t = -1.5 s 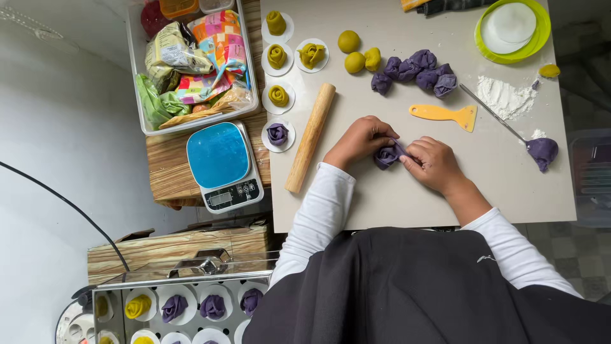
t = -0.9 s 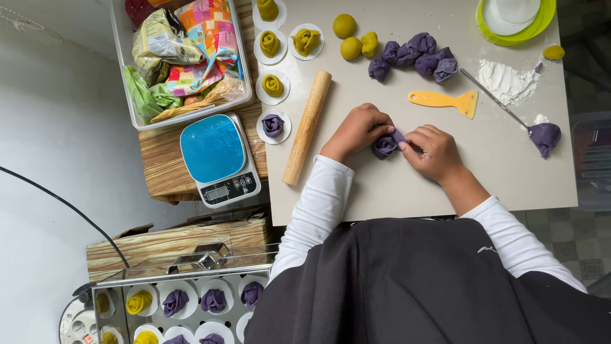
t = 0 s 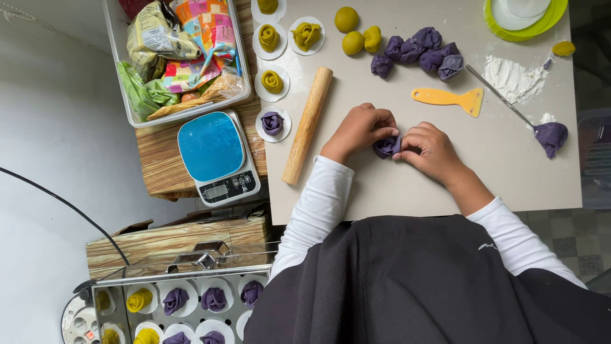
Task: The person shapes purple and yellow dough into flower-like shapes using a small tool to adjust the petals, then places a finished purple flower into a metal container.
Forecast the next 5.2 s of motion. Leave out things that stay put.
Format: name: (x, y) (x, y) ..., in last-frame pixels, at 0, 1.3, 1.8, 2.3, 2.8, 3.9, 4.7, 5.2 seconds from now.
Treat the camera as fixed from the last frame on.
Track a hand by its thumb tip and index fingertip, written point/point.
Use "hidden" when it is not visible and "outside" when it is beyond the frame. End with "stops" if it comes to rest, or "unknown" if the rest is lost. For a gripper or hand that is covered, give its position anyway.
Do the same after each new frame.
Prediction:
purple dough rose: (387, 146) (386, 145) (389, 146) (389, 146) (388, 147) (402, 166) (385, 157) (384, 157)
yellow plastic scraper: (451, 98) (451, 98) (453, 99) (427, 130) (424, 133) (417, 137) (429, 122) (417, 136)
left hand: (396, 132)/(392, 130) (371, 140)/(392, 125) (369, 137)/(392, 123) (392, 165)/(379, 133) (390, 161)/(372, 135) (412, 190)/(396, 146) (391, 172)/(382, 147) (392, 169)/(381, 147)
right hand: (392, 155)/(402, 151) (394, 146)/(402, 139) (426, 116)/(431, 94) (421, 134)/(425, 128) (441, 114)/(452, 103) (417, 121)/(418, 108) (438, 103)/(464, 81) (420, 119)/(433, 100)

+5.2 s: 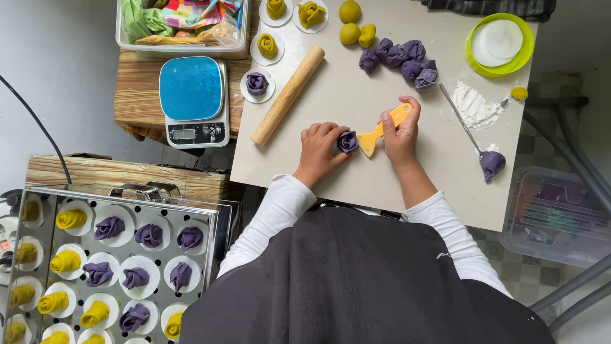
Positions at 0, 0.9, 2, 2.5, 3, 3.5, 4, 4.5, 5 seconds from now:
thin metal sculpting tool: (460, 118) (460, 118) (457, 114) (481, 90) (474, 110) (449, 122) (423, 123) (434, 129) (454, 129)
right hand: (387, 114)/(401, 99) (391, 112)/(403, 97) (453, 122)/(467, 118) (483, 110)/(488, 102) (460, 112)/(508, 101) (442, 117)/(441, 111) (411, 123)/(411, 132) (411, 127)/(422, 127) (438, 129)/(438, 130)

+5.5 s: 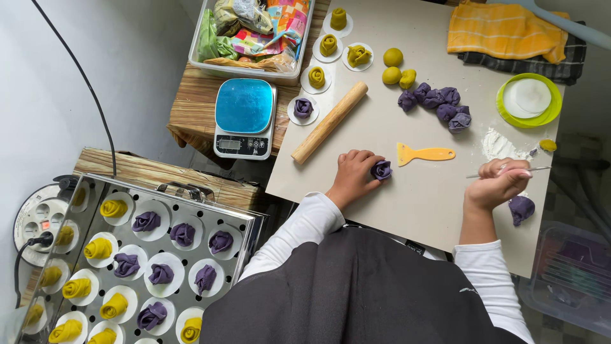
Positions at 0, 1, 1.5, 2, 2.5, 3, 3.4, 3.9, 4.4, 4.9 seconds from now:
thin metal sculpting tool: (509, 172) (486, 168) (500, 164) (516, 162) (509, 159) (486, 148) (481, 158) (468, 163) (475, 161) (478, 163)
right hand: (531, 175)/(503, 175) (489, 163)/(472, 169) (486, 170)/(488, 154) (512, 161)/(524, 149) (507, 159)/(504, 148) (482, 156)/(480, 147) (475, 152)/(467, 158) (457, 152)/(457, 169) (463, 150)/(462, 155) (472, 155)/(467, 152)

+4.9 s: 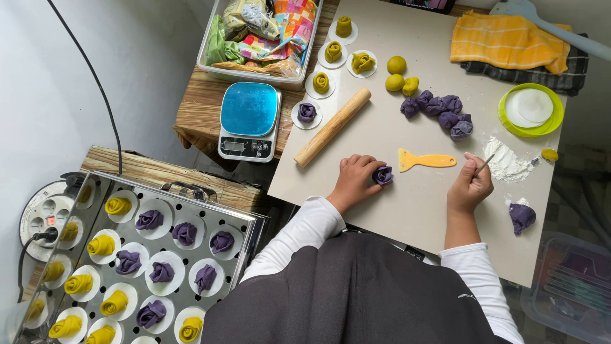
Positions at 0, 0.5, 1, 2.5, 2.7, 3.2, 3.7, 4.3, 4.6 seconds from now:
thin metal sculpting tool: (479, 169) (493, 172) (494, 172) (439, 167) stops
right hand: (474, 161)/(468, 159) (480, 164)/(465, 168) (475, 160)/(480, 159) (418, 167)/(426, 167) (410, 168)/(418, 169) (413, 164)/(421, 166) stops

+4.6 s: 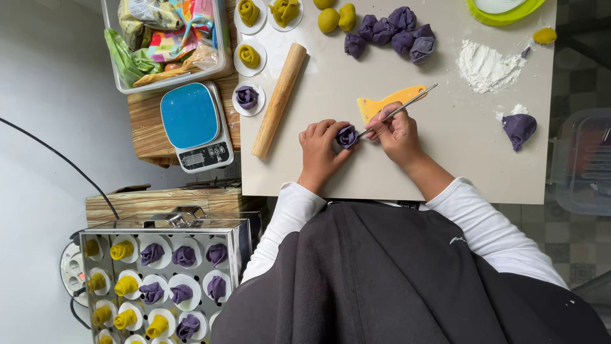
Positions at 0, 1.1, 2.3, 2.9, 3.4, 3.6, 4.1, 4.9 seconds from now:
thin metal sculpting tool: (397, 111) (364, 179) (395, 131) (392, 131) (396, 128) (396, 127) (395, 125) (399, 124)
left hand: (357, 148)/(348, 124) (340, 148)/(332, 142) stops
right hand: (372, 119)/(381, 120) (341, 162)/(345, 166) (372, 129)/(383, 129) (370, 129)/(376, 129) (373, 128)/(378, 129) (372, 127)/(377, 128) (371, 127)/(377, 128) (376, 125)/(383, 124)

